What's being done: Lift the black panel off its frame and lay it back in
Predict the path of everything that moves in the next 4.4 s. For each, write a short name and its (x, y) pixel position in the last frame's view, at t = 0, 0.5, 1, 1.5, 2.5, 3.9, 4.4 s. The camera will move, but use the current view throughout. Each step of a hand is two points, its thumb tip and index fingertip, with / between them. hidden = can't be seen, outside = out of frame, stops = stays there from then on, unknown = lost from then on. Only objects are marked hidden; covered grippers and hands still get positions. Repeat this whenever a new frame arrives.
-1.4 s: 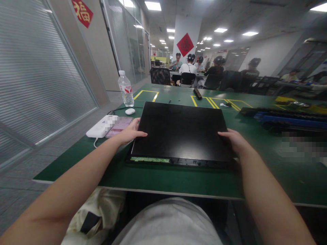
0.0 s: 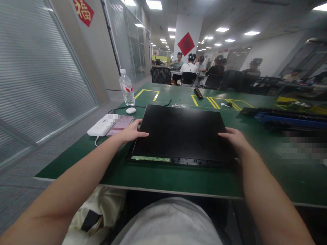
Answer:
left hand: (150, 135)/(148, 123) (150, 136)/(146, 126) (150, 137)/(146, 128) stops

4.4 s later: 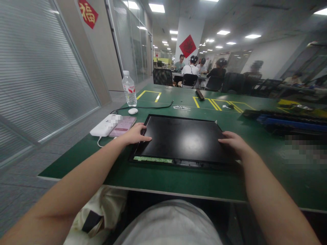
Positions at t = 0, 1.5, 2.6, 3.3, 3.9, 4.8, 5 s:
left hand: (151, 139)/(148, 130) (151, 139)/(150, 128) (151, 139)/(150, 128) (151, 155)/(161, 142) (147, 155)/(160, 143) (143, 154)/(160, 141) (144, 155)/(159, 140)
right hand: (218, 139)/(219, 135) (220, 132)/(220, 124) (217, 128)/(218, 124) (222, 140)/(218, 135) (218, 150)/(217, 133) (222, 164)/(214, 136) (221, 160)/(216, 136)

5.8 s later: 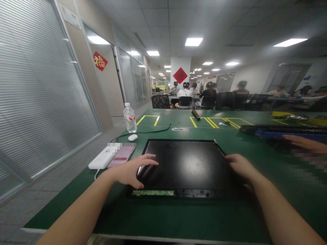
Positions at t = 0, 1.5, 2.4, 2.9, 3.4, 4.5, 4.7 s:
left hand: (140, 187)/(158, 165) (137, 165)/(144, 164) (138, 163)/(146, 156) (138, 164)/(148, 154) (142, 155)/(146, 147) (150, 159)/(148, 155) (151, 158)/(149, 154)

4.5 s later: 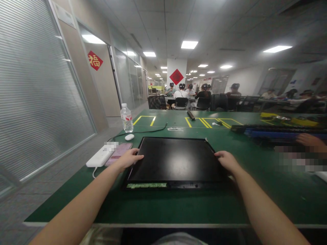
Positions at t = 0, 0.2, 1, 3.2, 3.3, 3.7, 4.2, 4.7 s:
black flat panel: (176, 158) (176, 157) (175, 157) hidden (230, 140) (225, 142) (224, 143) (220, 142)

